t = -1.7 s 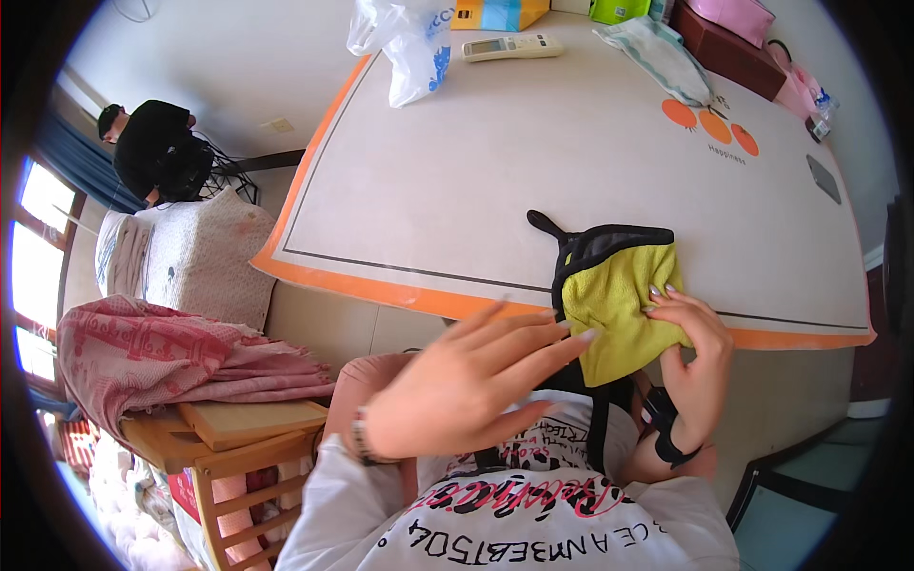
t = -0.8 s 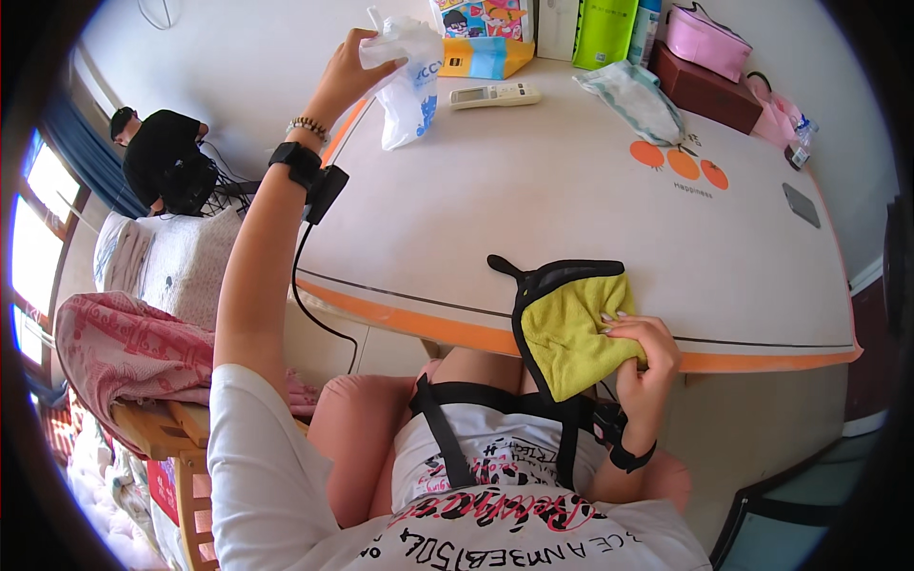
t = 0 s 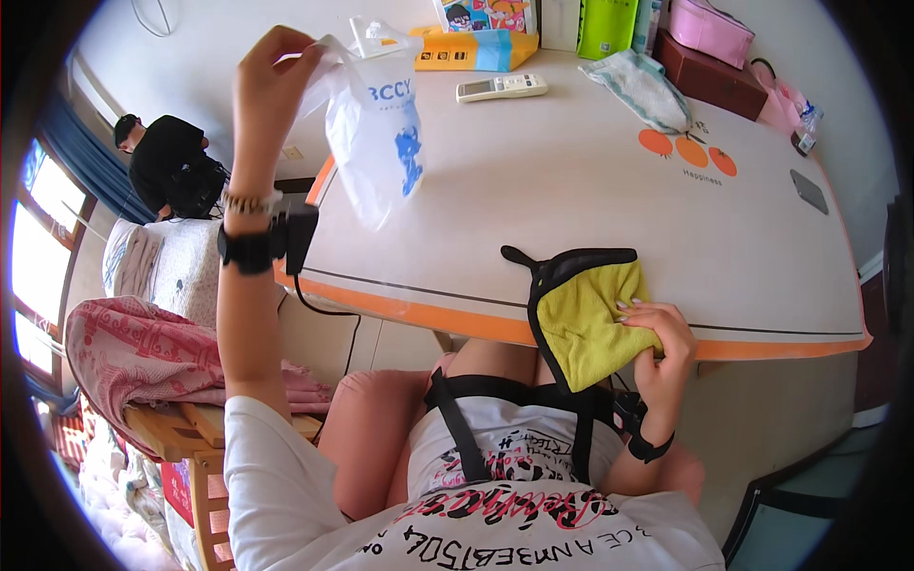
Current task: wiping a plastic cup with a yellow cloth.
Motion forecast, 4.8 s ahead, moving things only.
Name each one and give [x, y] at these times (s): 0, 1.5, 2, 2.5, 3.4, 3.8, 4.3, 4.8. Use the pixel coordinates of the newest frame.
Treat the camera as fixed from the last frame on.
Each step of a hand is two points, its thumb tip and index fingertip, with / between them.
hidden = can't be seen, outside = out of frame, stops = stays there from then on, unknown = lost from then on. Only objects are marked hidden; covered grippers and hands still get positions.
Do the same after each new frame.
yellow cloth with black trim: [588, 314] [636, 197] [615, 204] [621, 275] [619, 374] [675, 397] [646, 418] [666, 393]
translucent plastic cup with straw: [386, 136] [614, 323] [584, 326] [574, 315] [657, 282] [731, 315] [687, 320] [606, 259]
white plastic bag: [371, 128] [529, 343] [686, 373] [682, 350] [564, 298] [480, 264] [483, 184] [483, 184]
left hand: [317, 48]/[312, 46] [563, 298]/[560, 252] [548, 307]/[550, 246] [538, 321]/[536, 272] [568, 304]/[580, 244] [431, 269]/[431, 224] [444, 223]/[435, 144] [591, 332]/[592, 274]
right hand: [646, 340]/[636, 321] [636, 332]/[653, 258] [637, 342]/[675, 277] [606, 336]/[624, 298] [700, 347]/[752, 266] [769, 379]/[790, 312] [792, 343]/[781, 270] [796, 348]/[785, 293]

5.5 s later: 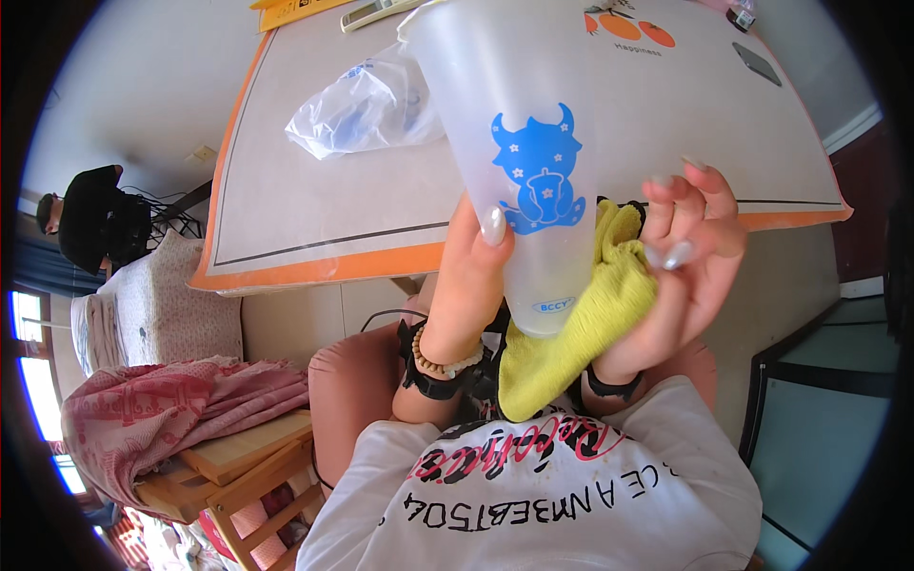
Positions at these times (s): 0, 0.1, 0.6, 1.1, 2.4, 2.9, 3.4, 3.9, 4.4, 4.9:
yellow cloth with black trim: [593, 314] [569, 319] [568, 323] [612, 192] [506, 210] [525, 184] [589, 202] [527, 230] [547, 250] [389, 216]
translucent plastic cup with straw: [521, 157] [523, 155] [537, 163] [542, 151] [626, 138] [637, 180] [687, 161] [671, 211] [691, 202] [553, 178]
left hand: [492, 212]/[522, 176] [507, 224]/[521, 175] [540, 245]/[513, 163] [571, 237]/[512, 159] [551, 300]/[542, 188] [548, 237]/[528, 180] [600, 303]/[579, 213] [555, 339]/[531, 219] [578, 363]/[578, 226] [478, 348]/[415, 248]
right hand: [667, 256]/[682, 226] [642, 229]/[669, 211] [618, 203]/[626, 214] [615, 210]/[657, 139] [636, 232]/[628, 130] [702, 200]/[659, 129] [664, 210]/[743, 142] [665, 300]/[679, 178] [734, 296]/[673, 154] [521, 306]/[612, 149]

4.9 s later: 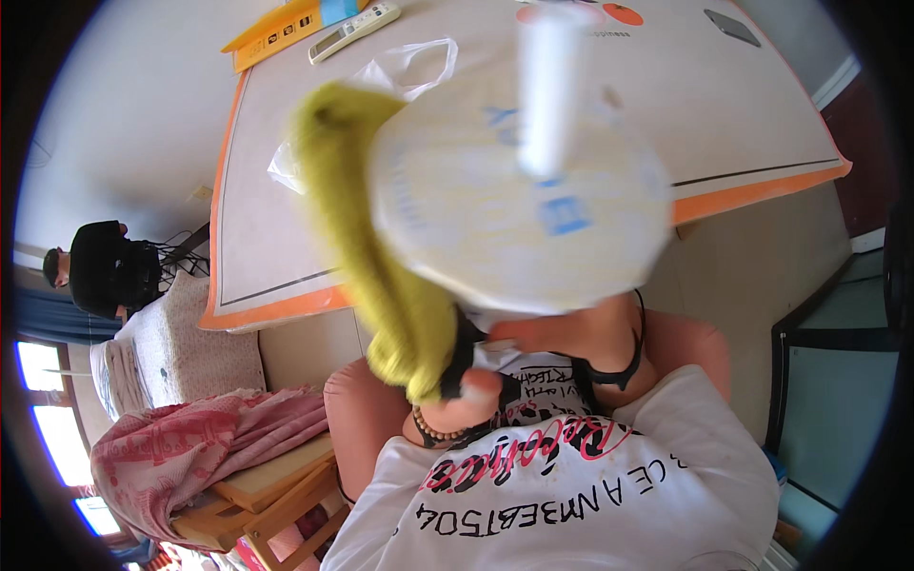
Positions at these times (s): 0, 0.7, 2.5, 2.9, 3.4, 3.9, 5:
yellow cloth with black trim: [368, 250] [408, 222] [575, 238] [537, 262] [530, 233] [517, 257] hidden
translucent plastic cup with straw: [521, 193] [532, 182] [734, 176] [713, 175] [640, 151] [636, 165] [513, 239]
left hand: [465, 369]/[401, 275] [527, 337]/[464, 253] [598, 308]/[561, 216] [580, 351]/[548, 231] [596, 321]/[501, 196] [562, 307]/[527, 215] [431, 347]/[410, 275]
right hand: [501, 326]/[584, 151] [540, 306]/[609, 135] [758, 258]/[722, 165] [744, 261]/[695, 141] [631, 270]/[664, 127] [712, 186]/[634, 133] [513, 340]/[595, 161]

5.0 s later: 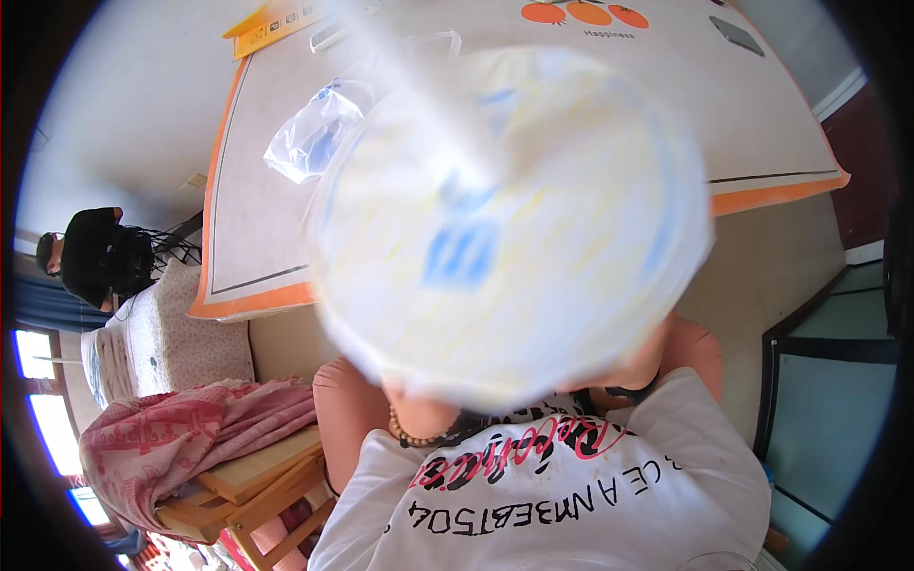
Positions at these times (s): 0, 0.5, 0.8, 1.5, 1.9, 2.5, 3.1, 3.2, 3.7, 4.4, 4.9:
yellow cloth with black trim: hidden [395, 107] [374, 165] [381, 235] [479, 212] [486, 199] [457, 225] [430, 303] [475, 274] [488, 247] [544, 316]
translucent plastic cup with straw: [507, 228] [406, 249] [342, 289] [229, 291] [293, 213] [353, 167] [270, 217] [209, 256] [363, 164] [363, 169] [568, 201]
left hand: [421, 335]/[402, 264] [401, 334]/[384, 279] [395, 318]/[380, 271] [414, 302]/[408, 221] [395, 278]/[388, 214] [375, 277]/[362, 223] [386, 335]/[370, 229] [338, 352]/[361, 236] [326, 301]/[381, 212] [468, 301]/[338, 199] [513, 328]/[459, 188]
right hand: [504, 331]/[593, 150] [463, 353]/[498, 206] [450, 391]/[439, 230] [510, 360]/[492, 268] [489, 325]/[445, 203] [426, 319]/[476, 166] [452, 346]/[453, 202] [499, 406]/[453, 252] [469, 352]/[468, 171] [479, 319]/[477, 164] [611, 276]/[601, 148]

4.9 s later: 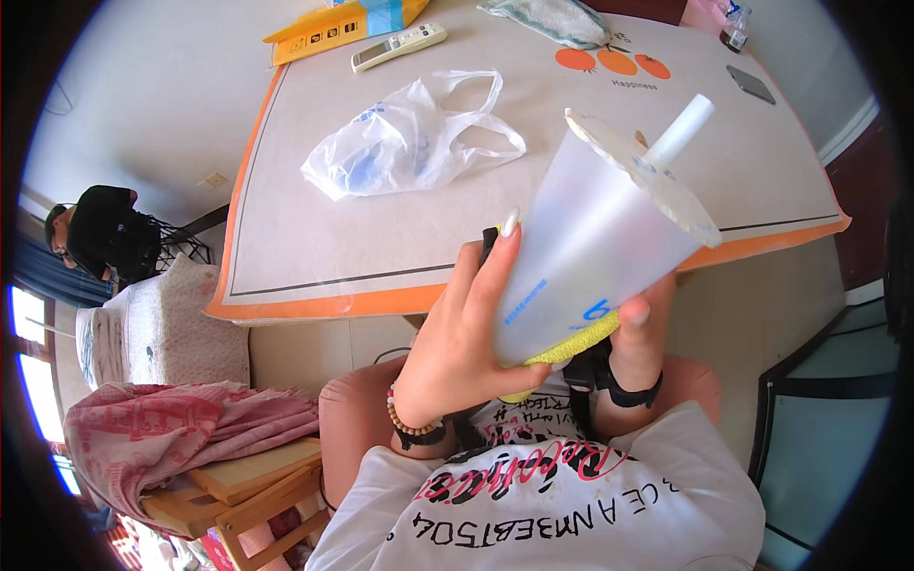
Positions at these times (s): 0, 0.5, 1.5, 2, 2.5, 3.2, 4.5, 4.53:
yellow cloth with black trim: [568, 345] [512, 310] [556, 202] [593, 147] [585, 194] [571, 255] [597, 257] [593, 257]
translucent plastic cup with straw: [597, 243] [682, 219] [616, 294] [646, 247] [599, 207] [397, 269] [449, 247] [447, 248]
left hand: [533, 357]/[503, 222] [520, 334]/[497, 217] [497, 332]/[460, 228] [631, 353]/[549, 164] [599, 309]/[530, 180] [333, 359]/[371, 213] [462, 269]/[406, 214] [464, 268]/[408, 212]
right hand: [635, 311]/[627, 195] [735, 282]/[737, 218] [560, 363]/[617, 221] [685, 317]/[670, 190] [657, 334]/[634, 202] [594, 272]/[617, 161] [614, 327]/[596, 181] [600, 341]/[596, 186]

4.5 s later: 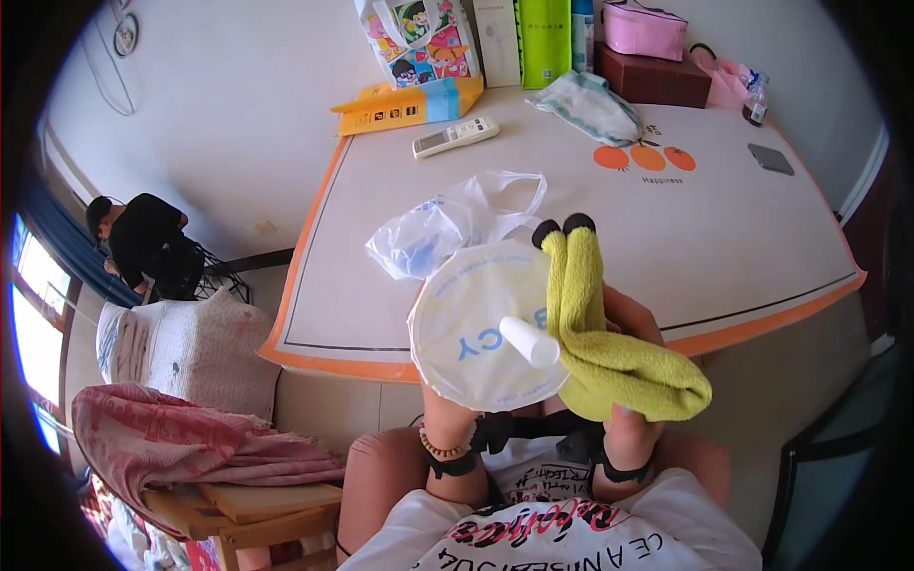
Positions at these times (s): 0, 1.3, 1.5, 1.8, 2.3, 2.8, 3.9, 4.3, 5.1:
yellow cloth with black trim: [603, 340] [572, 356] [570, 341] [612, 313] [609, 315] [614, 319] [541, 327] [554, 329] [622, 320]
translucent plastic cup with straw: [490, 328] [487, 319] hidden hidden hidden hidden hidden [458, 249] [537, 247]
left hand: [503, 346]/[459, 295] [461, 334]/[444, 284] unknown
right hand: [603, 399]/[610, 286] [554, 347]/[554, 285] [557, 344]/[550, 300] [591, 321]/[586, 285] [584, 333]/[580, 292] [595, 332]/[589, 291] [525, 322]/[531, 302] [553, 317]/[551, 300] [644, 313]/[637, 273]

